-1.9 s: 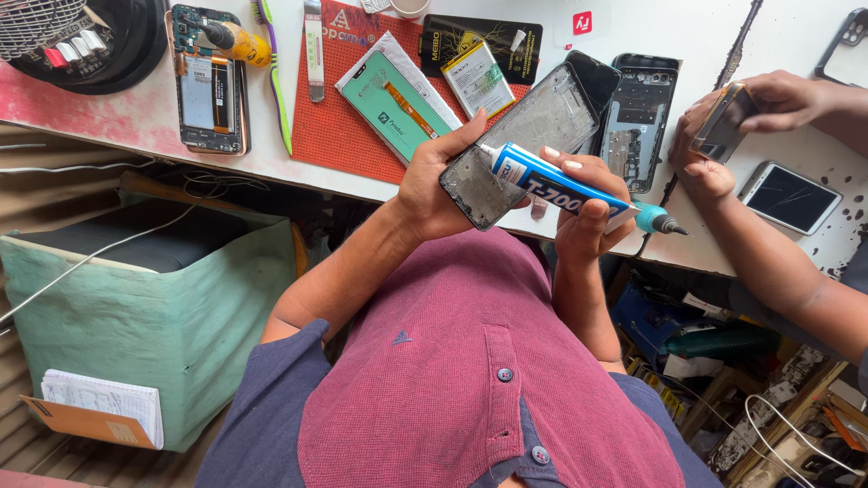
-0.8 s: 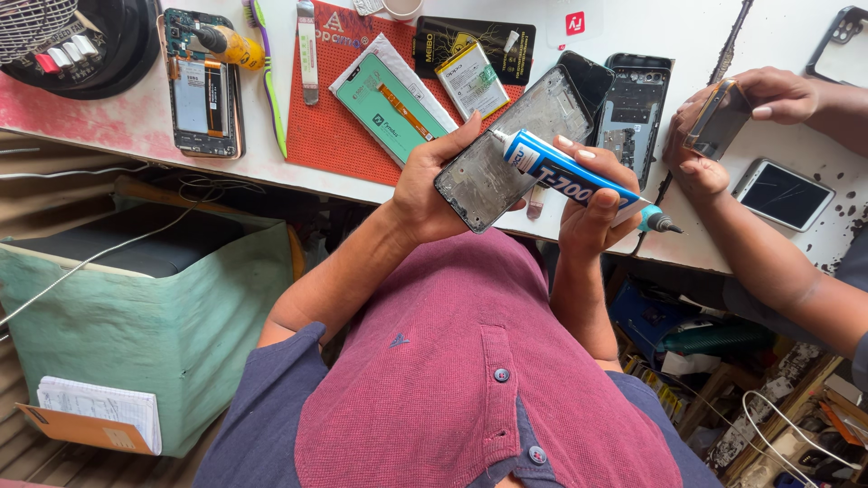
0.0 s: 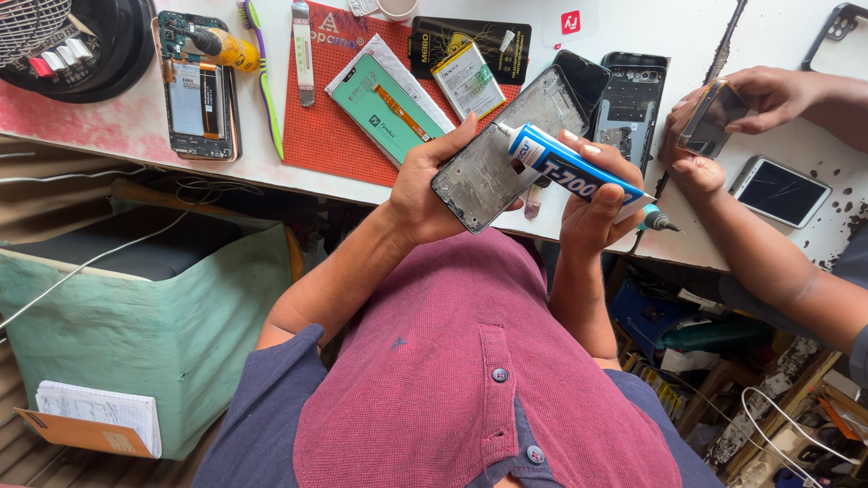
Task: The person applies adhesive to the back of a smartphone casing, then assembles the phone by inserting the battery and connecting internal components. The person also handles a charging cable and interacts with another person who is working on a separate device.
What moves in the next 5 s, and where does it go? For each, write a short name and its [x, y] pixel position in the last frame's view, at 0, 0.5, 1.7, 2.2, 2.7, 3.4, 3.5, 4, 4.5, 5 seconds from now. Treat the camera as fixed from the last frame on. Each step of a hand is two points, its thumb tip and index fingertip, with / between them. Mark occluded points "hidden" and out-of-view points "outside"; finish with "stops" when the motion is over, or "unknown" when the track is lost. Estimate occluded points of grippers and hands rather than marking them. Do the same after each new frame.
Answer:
blue T-7000 adhesive tube: [574, 172] [576, 170] [584, 167] [589, 160] [597, 154] [605, 147] [608, 145] [613, 143] stops
right hand: [615, 194]/[595, 154] [618, 191]/[596, 149] [624, 189]/[605, 148] [630, 179]/[612, 142] [638, 175]/[618, 137] [647, 170]/[630, 130] [649, 170]/[631, 130] [657, 165]/[638, 127] stops

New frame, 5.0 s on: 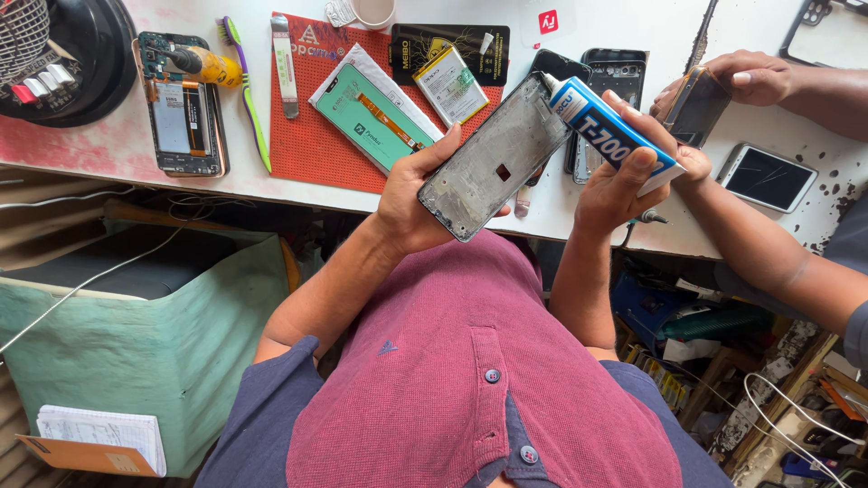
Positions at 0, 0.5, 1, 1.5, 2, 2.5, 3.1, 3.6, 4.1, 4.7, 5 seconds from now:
gray smartphone frame: [494, 157] [492, 154] [485, 149] [442, 100] [474, 113] [473, 173] [464, 171] [469, 163] stops
blue T-7000 adhesive tube: [610, 133] [607, 133] [613, 123] [537, 105] [548, 87] [532, 97] [605, 97] [482, 209] [481, 211] [480, 205] [481, 201]
left hand: [450, 125]/[512, 141] [447, 123]/[509, 137] [424, 118]/[516, 120] [408, 130]/[453, 85] [392, 167]/[435, 109] [389, 110]/[475, 140] [421, 131]/[483, 133] [431, 125]/[479, 125] stops
right hand: [651, 155]/[636, 116] [655, 153]/[631, 110] [657, 133]/[623, 107] [572, 128]/[532, 95] [585, 103]/[533, 73] [578, 105]/[522, 96] [645, 122]/[616, 89] [505, 210]/[482, 187] [501, 208]/[477, 188] [502, 206]/[479, 185] [501, 205]/[481, 182]

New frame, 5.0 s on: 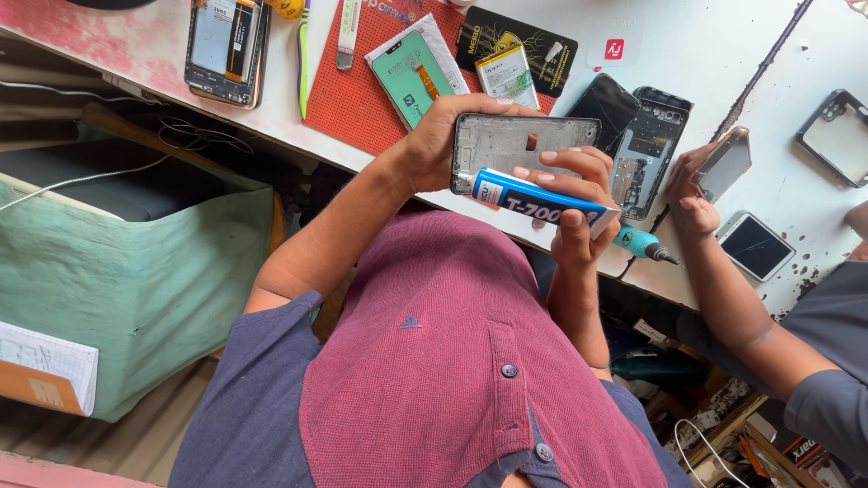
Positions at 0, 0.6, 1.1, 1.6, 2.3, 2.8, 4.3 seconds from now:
blue T-7000 adhesive tube: [540, 202] [539, 197] [539, 193] [541, 189] [540, 182] [540, 178] [538, 166]
right hand: [565, 213]/[541, 181] [565, 206]/[542, 174] [567, 202]/[540, 170] [569, 199]/[545, 168] [570, 196]/[545, 162] [571, 191]/[544, 157] [573, 182]/[549, 145]

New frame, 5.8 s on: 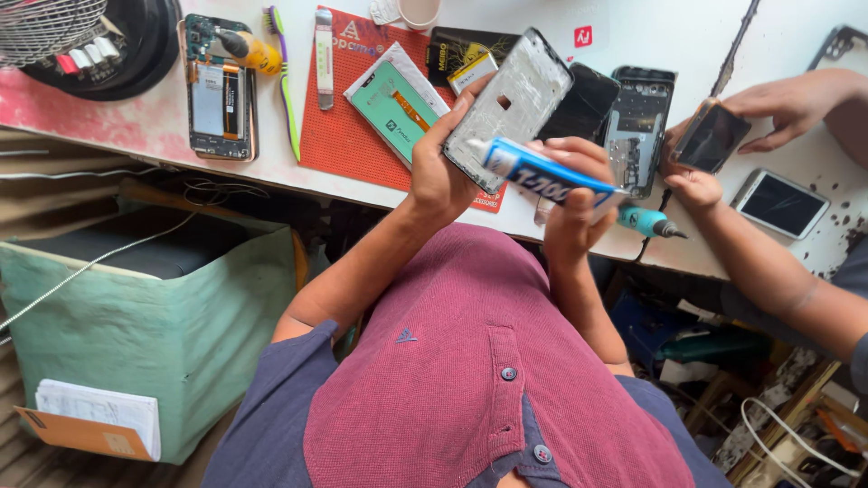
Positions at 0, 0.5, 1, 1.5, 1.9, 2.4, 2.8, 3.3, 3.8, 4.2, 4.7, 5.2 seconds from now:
blue T-7000 adhesive tube: [549, 179] [526, 183] [527, 182] [531, 179] [536, 173] [541, 169] [546, 165] [547, 164] [551, 159] [555, 155] [559, 149] [560, 145]
right hand: [584, 196]/[562, 158] [551, 196]/[527, 162] [555, 194]/[532, 161] [561, 196]/[536, 161] [568, 192]/[545, 155] [571, 188]/[551, 152] [578, 184]/[557, 148] [576, 183]/[556, 146] [583, 179]/[562, 142] [588, 174]/[567, 138] [590, 169]/[572, 132] [591, 166]/[573, 129]

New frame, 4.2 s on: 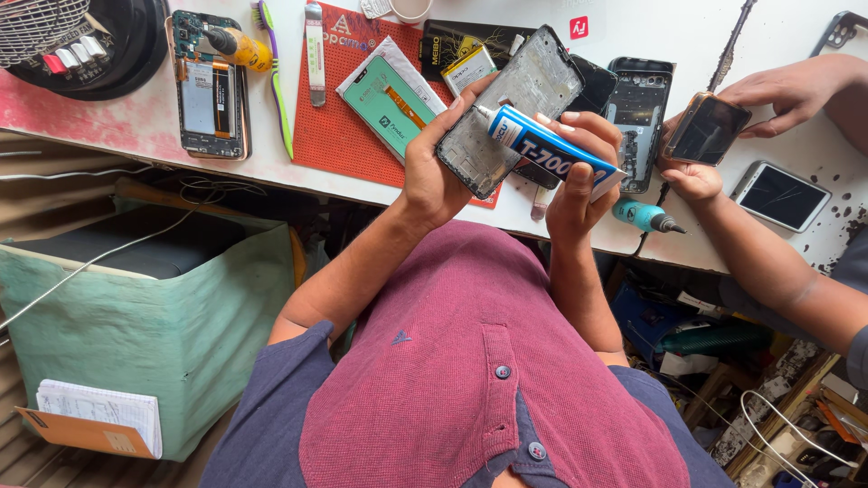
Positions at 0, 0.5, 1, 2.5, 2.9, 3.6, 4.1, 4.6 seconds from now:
blue T-7000 adhesive tube: [551, 150] [555, 144] [556, 140] [561, 136] [563, 135] [582, 125] [572, 134] [587, 122]
right hand: [584, 168]/[563, 134] [586, 164]/[568, 127] [588, 160]/[568, 124] [594, 156]/[574, 118] [595, 153]/[575, 116] [613, 148]/[595, 106] [605, 155]/[586, 115] [618, 146]/[601, 105]

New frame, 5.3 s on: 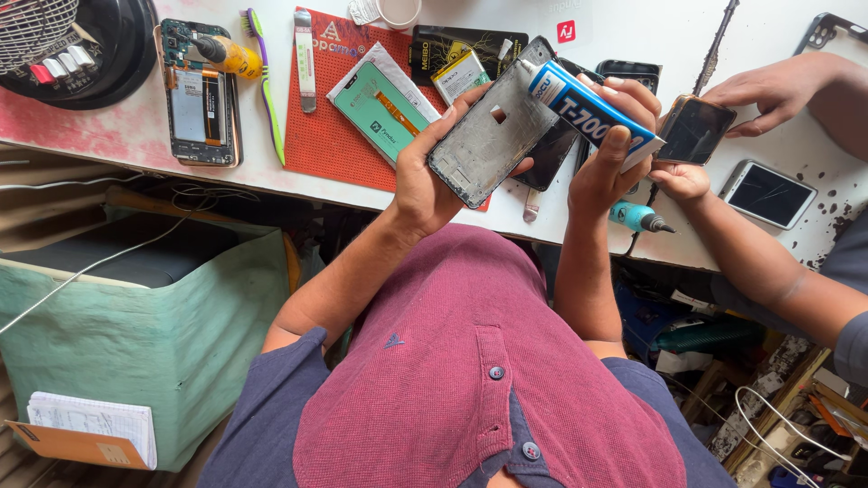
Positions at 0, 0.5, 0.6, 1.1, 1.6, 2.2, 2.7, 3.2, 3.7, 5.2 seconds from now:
gray smartphone frame: [500, 122] [499, 123] [497, 125] [497, 126] [494, 128] [491, 126] [490, 125] [488, 125] [483, 128] [501, 165]
blue T-7000 adhesive tube: [591, 114] [594, 112] [596, 109] [599, 106] [601, 102] [602, 101] [598, 100] [597, 98] [635, 89] [592, 168]
left hand: [447, 106]/[497, 83] [445, 109]/[495, 85] [445, 110]/[494, 87] [444, 112]/[494, 89] [442, 115]/[490, 90] [439, 111]/[487, 86] [442, 116]/[485, 88] [441, 119]/[482, 87] [428, 131]/[468, 86] [481, 156]/[481, 85]
right hand: [621, 133]/[605, 97] [623, 132]/[608, 94] [624, 130]/[610, 92] [627, 128]/[611, 91] [629, 124]/[613, 87] [630, 123]/[612, 85] [628, 122]/[610, 84] [627, 118]/[610, 83] [674, 111]/[649, 82] [638, 192]/[617, 157]

